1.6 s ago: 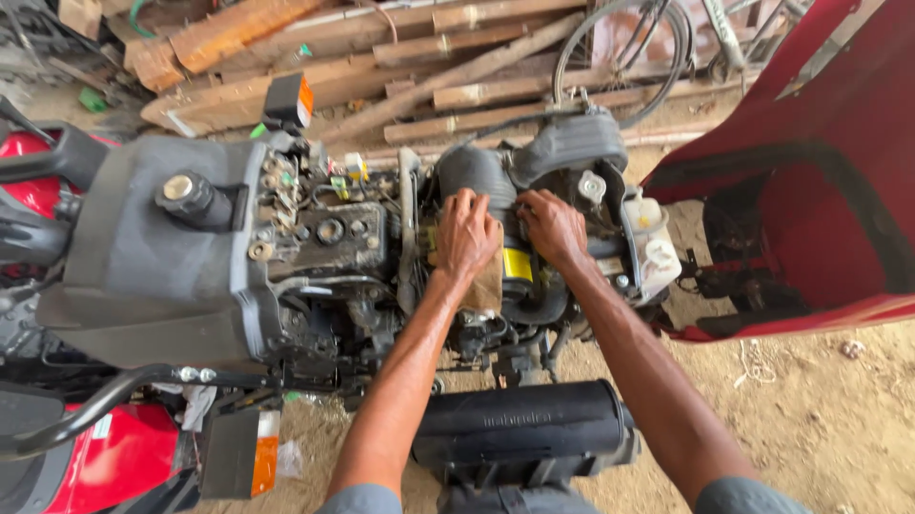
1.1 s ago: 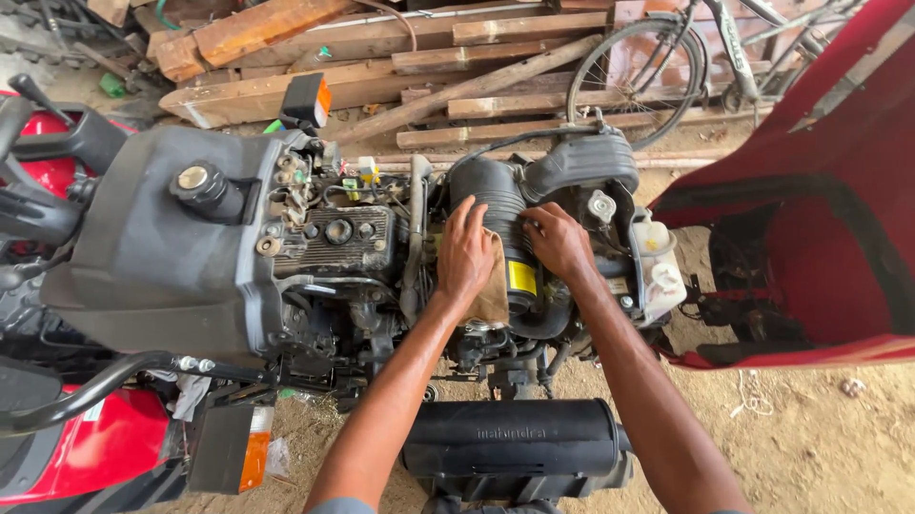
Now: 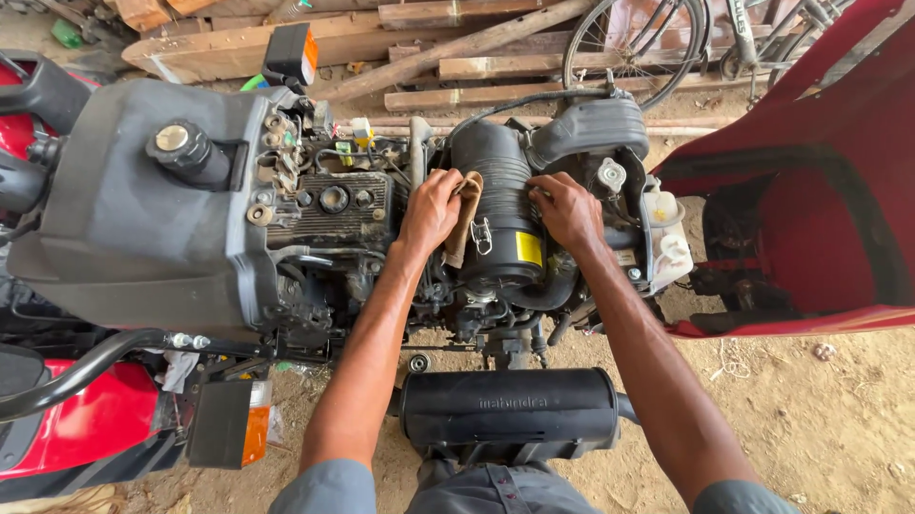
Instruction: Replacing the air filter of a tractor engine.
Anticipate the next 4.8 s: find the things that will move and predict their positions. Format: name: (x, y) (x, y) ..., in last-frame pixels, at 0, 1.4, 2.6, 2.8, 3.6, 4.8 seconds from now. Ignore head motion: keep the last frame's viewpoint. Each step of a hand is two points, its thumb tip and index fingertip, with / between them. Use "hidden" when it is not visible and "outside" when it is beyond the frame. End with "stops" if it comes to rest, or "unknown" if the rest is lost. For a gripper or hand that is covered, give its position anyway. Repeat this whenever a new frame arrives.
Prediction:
tan cloth rag: (465, 214) (472, 321) (573, 348) (563, 292) (544, 304) (526, 287)
left hand: (457, 196)/(459, 182) (448, 274)/(464, 278) (588, 386)/(590, 346) (510, 311)/(516, 292) (473, 289)/(483, 268) (476, 301)/(485, 291)
right hand: (531, 194)/(531, 182) (505, 307)/(505, 311) (569, 341)/(549, 342) (540, 297)/(536, 296) (519, 292)/(513, 295) (520, 281)/(519, 283)

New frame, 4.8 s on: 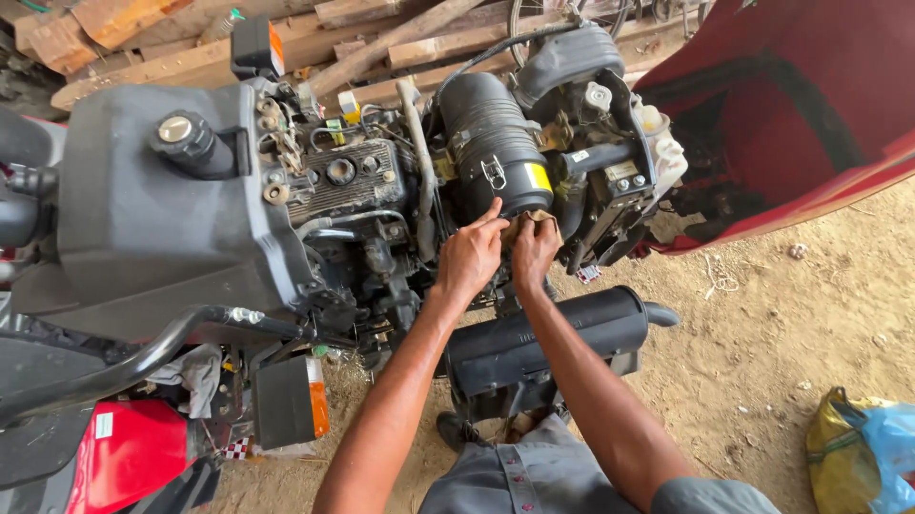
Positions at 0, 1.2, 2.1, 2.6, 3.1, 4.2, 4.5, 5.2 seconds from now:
tan cloth rag: (535, 220) (514, 244) (516, 260) (510, 251) (510, 246) (512, 247) (485, 253) (512, 239)
left hand: (496, 233)/(502, 223) (495, 236)/(501, 229) (496, 236)/(500, 232) (495, 236)/(501, 230) (494, 236)/(501, 230) (499, 238)/(505, 231) (481, 229)/(489, 226) (462, 273)/(472, 266)
right hand: (528, 214)/(527, 218) (523, 232)/(513, 229) (538, 234)/(534, 226) (519, 228)/(517, 225) (512, 236)/(507, 230) (519, 235)/(516, 229) (489, 241)/(477, 237) (531, 216)/(537, 214)

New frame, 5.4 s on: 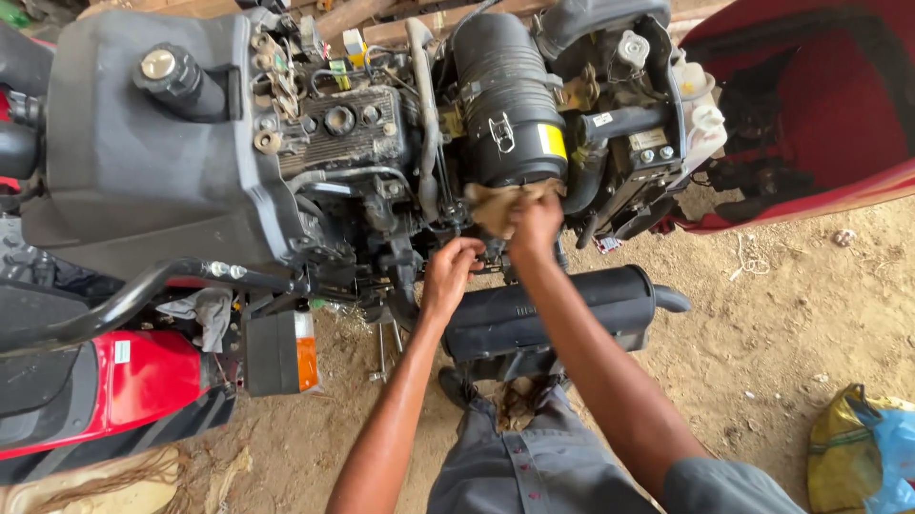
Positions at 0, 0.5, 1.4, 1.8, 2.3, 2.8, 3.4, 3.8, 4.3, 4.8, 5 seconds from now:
tan cloth rag: (503, 207) (529, 202) (509, 214) (466, 250) (498, 195) (458, 135) (472, 163) (470, 121) (496, 104) (565, 78) (571, 131)
left hand: (469, 250)/(481, 245) (466, 260)/(477, 256) (479, 257)/(489, 258) (453, 246)/(465, 235) (488, 192)/(470, 173) (468, 155)/(458, 137) (489, 179)/(480, 161) (483, 142)/(484, 125) (564, 102)/(552, 96) (544, 57)/(563, 69) (523, 113)/(547, 106)
right hand: (523, 193)/(526, 185) (557, 187)/(557, 183) (507, 213)/(504, 204) (474, 266)/(464, 265) (557, 238)/(547, 233) (564, 210)/(551, 206) (562, 214)/(549, 212) (583, 211)/(569, 209) (586, 208)/(572, 205) (619, 213)/(605, 207) (616, 200)/(592, 199)

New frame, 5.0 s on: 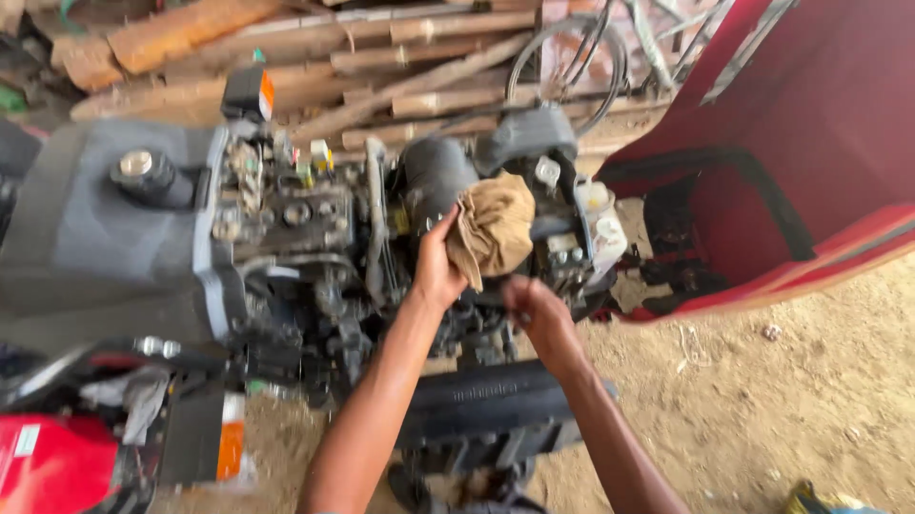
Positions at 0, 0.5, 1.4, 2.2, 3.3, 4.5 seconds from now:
tan cloth rag: (493, 226) (507, 329) (461, 232) (467, 268) (459, 263) (434, 205)
left hand: (451, 210)/(473, 204) (452, 337)/(463, 331) (430, 275)/(426, 258) (431, 261)/(429, 234) (438, 271)/(418, 230) (424, 261)/(411, 228)
right hand: (536, 285)/(517, 283) (521, 297)/(507, 300) (463, 245)/(453, 233) (463, 236)/(456, 230) (436, 233)/(443, 229) (458, 199)/(444, 196)

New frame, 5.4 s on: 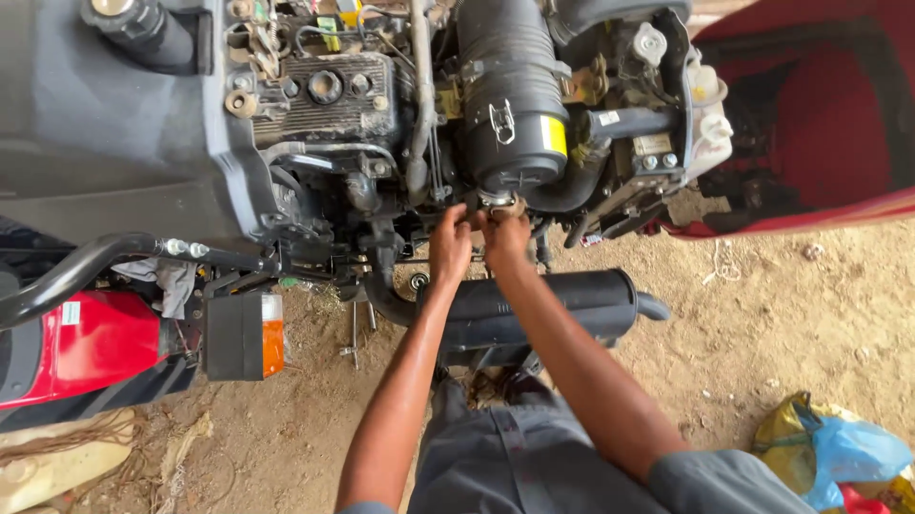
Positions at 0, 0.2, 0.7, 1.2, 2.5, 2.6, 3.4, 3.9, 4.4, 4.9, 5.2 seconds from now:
tan cloth rag: (503, 211) (450, 213) (472, 230) (455, 223) (474, 229) (472, 231) (462, 227) (480, 226) (508, 215) (468, 211) (529, 206)
left hand: (466, 221)/(465, 205) (442, 233)/(443, 216) (442, 241)/(444, 228) (436, 246)/(444, 236) (458, 250)/(463, 249) stops
right hand: (493, 210)/(497, 203) (451, 225)/(448, 218) (475, 227)/(473, 222) (458, 233)/(453, 221) (481, 225)/(488, 211) (481, 224)/(488, 206) (482, 232)/(479, 208) (501, 232)/(495, 222) (521, 226)/(523, 199) (492, 225)/(472, 201) (542, 208)/(533, 185)

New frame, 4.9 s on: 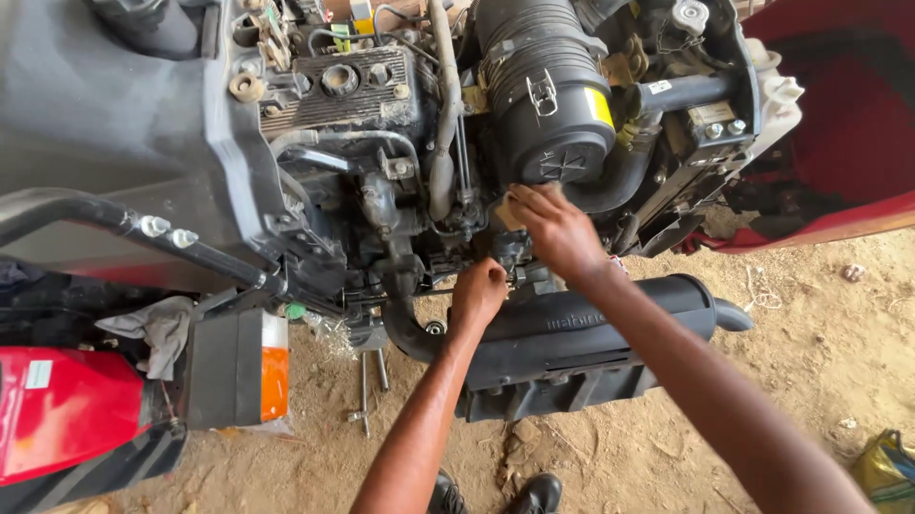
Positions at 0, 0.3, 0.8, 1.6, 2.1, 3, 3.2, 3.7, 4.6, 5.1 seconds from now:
tan cloth rag: (512, 211) (582, 201) (493, 209) (575, 204) (477, 232) (444, 451) (397, 476) (308, 500) outside outside
left hand: (497, 270)/(501, 274) (499, 272)/(501, 275) (498, 270)/(500, 275) (500, 269)/(503, 268) (500, 267)/(502, 272) (400, 448)/(437, 414) (367, 476)/(388, 444) outside/(218, 478) outside (271, 473)/(295, 458)
right hand: (542, 225)/(517, 198) (598, 200)/(583, 176) (511, 230)/(496, 201) (582, 214)/(574, 199) (504, 228)/(488, 217) (442, 480)/(440, 464) (390, 483)/(393, 478) (217, 502)/(225, 457) outside (407, 491)/(399, 474)

